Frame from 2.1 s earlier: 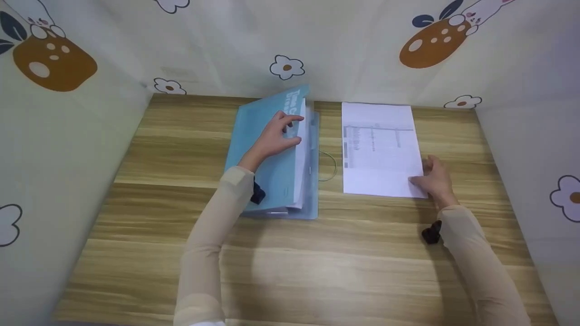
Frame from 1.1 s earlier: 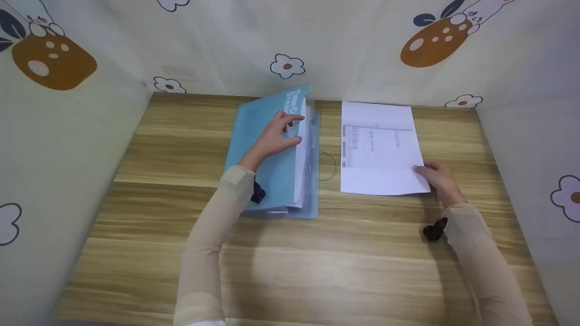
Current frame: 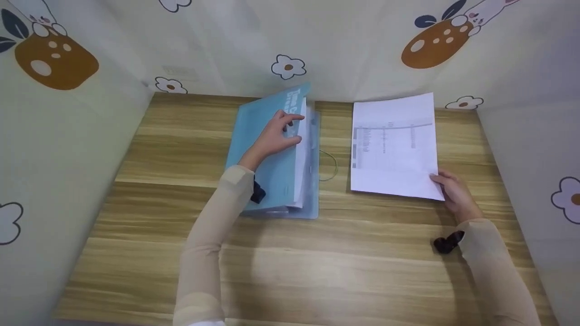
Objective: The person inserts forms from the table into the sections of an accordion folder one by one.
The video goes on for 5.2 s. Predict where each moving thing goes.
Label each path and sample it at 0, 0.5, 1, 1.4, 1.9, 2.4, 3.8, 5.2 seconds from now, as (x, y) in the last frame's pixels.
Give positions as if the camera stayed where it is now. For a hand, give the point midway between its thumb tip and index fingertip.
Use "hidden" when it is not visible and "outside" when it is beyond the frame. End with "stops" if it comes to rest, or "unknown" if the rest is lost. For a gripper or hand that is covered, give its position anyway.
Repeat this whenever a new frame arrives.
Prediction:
white printed paper form: (394, 148) (396, 147) (397, 147) (397, 146) (396, 147) (390, 150) (384, 147) (375, 146)
right hand: (425, 175) (426, 178) (427, 178) (427, 178) (426, 178) (424, 177) (419, 176) (404, 176)

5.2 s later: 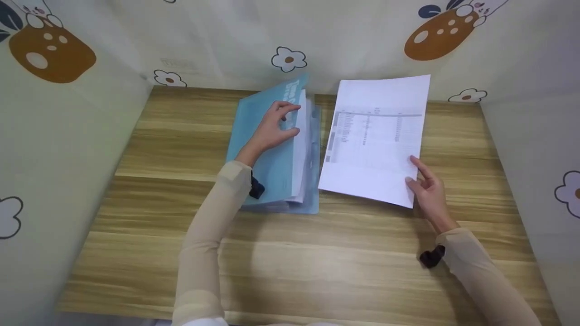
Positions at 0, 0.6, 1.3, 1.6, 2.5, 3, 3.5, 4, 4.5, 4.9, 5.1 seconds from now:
white printed paper form: (376, 140) (375, 139) (366, 143) (368, 148) (364, 148) (364, 158) (359, 154) (346, 153) (336, 148) (328, 150) (325, 152)
right hand: (406, 171) (400, 168) (394, 172) (395, 174) (391, 179) (390, 187) (387, 185) (377, 181) (367, 171) (353, 172) (345, 172)

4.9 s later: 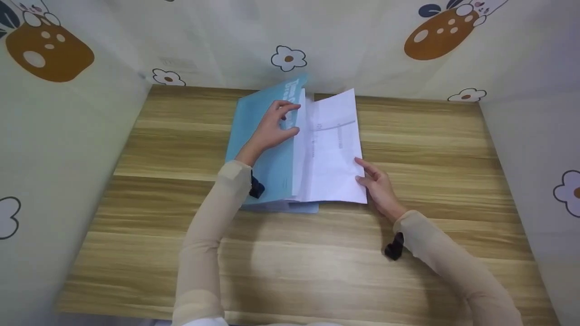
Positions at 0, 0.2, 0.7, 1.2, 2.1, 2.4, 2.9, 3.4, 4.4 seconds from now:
white printed paper form: (328, 149) (325, 152) (321, 154) (318, 157) (314, 157) (313, 157) (313, 157) (312, 157) (308, 156)
right hand: (353, 171) (345, 171) (334, 171) (325, 172) (313, 172) (313, 170) (313, 170) (314, 172) (305, 174)

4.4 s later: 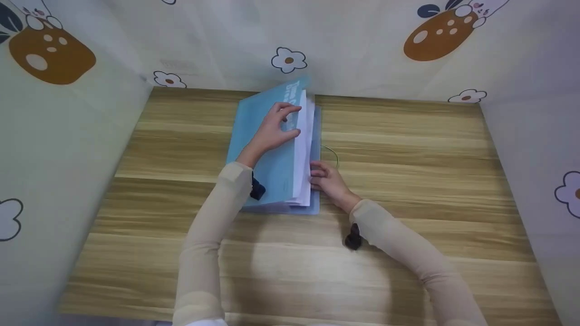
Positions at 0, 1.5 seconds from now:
right hand: (306, 175) (336, 164)

